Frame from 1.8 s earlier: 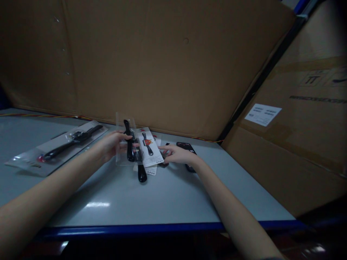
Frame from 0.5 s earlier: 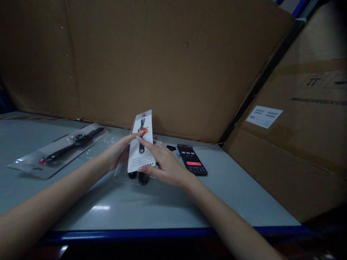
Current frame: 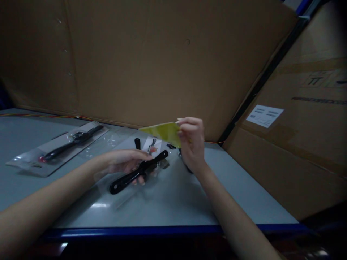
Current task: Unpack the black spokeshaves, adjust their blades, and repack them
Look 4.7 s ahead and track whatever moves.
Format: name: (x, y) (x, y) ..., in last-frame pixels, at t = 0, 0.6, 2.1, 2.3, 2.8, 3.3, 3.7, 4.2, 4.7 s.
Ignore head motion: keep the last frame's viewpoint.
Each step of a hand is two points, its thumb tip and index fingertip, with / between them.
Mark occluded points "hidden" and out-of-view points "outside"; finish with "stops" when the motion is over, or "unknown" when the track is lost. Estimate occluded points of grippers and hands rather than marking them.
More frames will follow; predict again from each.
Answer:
black spokeshave in clear blister: (142, 170) (131, 174) (129, 174) (132, 177) (132, 170) (100, 188) (79, 194) (97, 173) (127, 155)
yellow and white backing card: (165, 132) (205, 147) (199, 147) (188, 152) (176, 141) (143, 159) (130, 167) (142, 152) (162, 141)
left hand: (154, 160)/(157, 164) (138, 172)/(148, 168) (135, 171)/(146, 165) (139, 174)/(151, 167) (148, 160)/(157, 156) (146, 149)/(149, 161) (143, 149)/(146, 162) (137, 132)/(144, 147) (140, 145)/(139, 138)
right hand: (181, 132)/(175, 131) (181, 142)/(180, 145) (183, 137)/(181, 140) (171, 143)/(168, 135) (190, 123)/(193, 116) (175, 131)/(169, 130) (162, 142)/(162, 131) (172, 139)/(174, 131) (189, 132)/(195, 126)

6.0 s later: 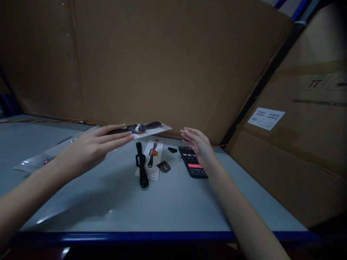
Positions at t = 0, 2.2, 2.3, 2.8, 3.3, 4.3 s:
black spokeshave in clear blister: (136, 129) (69, 144) stops
yellow and white backing card: (142, 132) (71, 150) stops
black spokeshave: (141, 162) (141, 162) (141, 162) (135, 160) (138, 143) (147, 152)
flat steel blade: (164, 167) (164, 167) (163, 166) (161, 165) (162, 150) (161, 148)
left hand: (113, 150)/(133, 140) (148, 156)/(133, 157) (149, 158)/(134, 158) (142, 152)/(137, 156) (141, 137)/(142, 139) (150, 152)/(154, 148)
right hand: (187, 133)/(185, 129) (150, 194)/(133, 180) (156, 176)/(148, 166) (162, 173)/(167, 165) (163, 155)/(162, 151) (162, 145)/(163, 139)

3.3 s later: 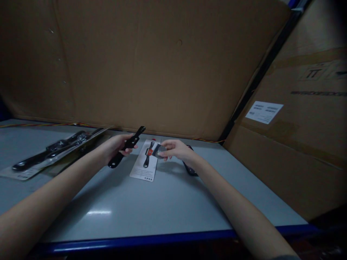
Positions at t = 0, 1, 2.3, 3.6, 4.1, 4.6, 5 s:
black spokeshave: (128, 145) (138, 154) (137, 158) (142, 170) (139, 164) stops
flat steel blade: (158, 150) (156, 149) (141, 152) (144, 166) hidden hidden hidden
small black blade cap: hidden hidden (170, 148) (149, 162) (145, 160) stops
small metal thumb screw: hidden hidden hidden hidden (177, 158) (172, 160) (162, 161)
left hand: (135, 137)/(137, 140) (145, 152)/(149, 148) (146, 156)/(148, 149) (153, 157)/(160, 162) (149, 157)/(153, 155) stops
right hand: (159, 156)/(158, 151) (158, 145)/(159, 138) (167, 153)/(170, 149) (147, 167)/(148, 148) (174, 155)/(176, 151) (172, 159)/(176, 159) (162, 160)/(163, 157)

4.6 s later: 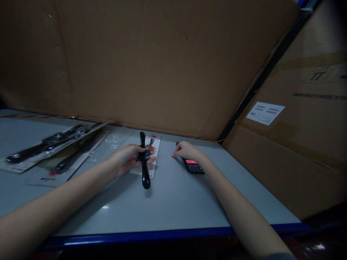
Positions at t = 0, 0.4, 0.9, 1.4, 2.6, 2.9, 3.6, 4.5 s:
small metal thumb screw: (173, 157) (164, 157) (150, 155) hidden hidden hidden hidden (150, 152)
left hand: (148, 152)/(152, 150) (148, 153)/(152, 152) (148, 154)/(154, 153) (150, 159)/(156, 155) (150, 153)/(154, 152) (151, 154)/(155, 152) (151, 151)/(157, 152) (148, 152)/(153, 152)
right hand: (172, 156)/(177, 156) (163, 156)/(164, 154) (153, 155)/(152, 155) (152, 158)/(153, 158) (152, 154)/(151, 152) (149, 153)/(150, 151) (147, 152)/(150, 154) (151, 153)/(151, 153)

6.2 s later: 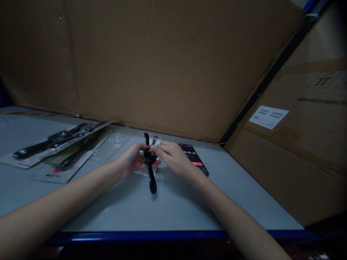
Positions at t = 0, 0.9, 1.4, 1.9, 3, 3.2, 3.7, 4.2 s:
black spokeshave: (149, 157) (149, 157) (149, 157) (148, 157) (150, 158) (151, 159) (154, 159) (148, 150)
small black blade cap: (150, 156) (150, 156) (150, 156) (149, 155) (151, 157) (152, 158) (155, 158) (148, 148)
small metal thumb screw: (152, 153) hidden hidden (153, 154) (154, 155) (154, 153) (153, 149) (152, 145)
left hand: (150, 150)/(157, 151) (150, 150)/(156, 150) (151, 150)/(156, 151) (150, 149)/(156, 150) (153, 151)/(159, 151) (152, 156)/(159, 151) (157, 165)/(156, 149) (151, 147)/(155, 142)
right hand: (154, 149)/(155, 159) (152, 151)/(153, 159) (152, 150)/(155, 158) (155, 158)/(154, 151) (154, 164)/(155, 154) (154, 157)/(160, 155) (159, 151)/(158, 158) (167, 138)/(167, 146)

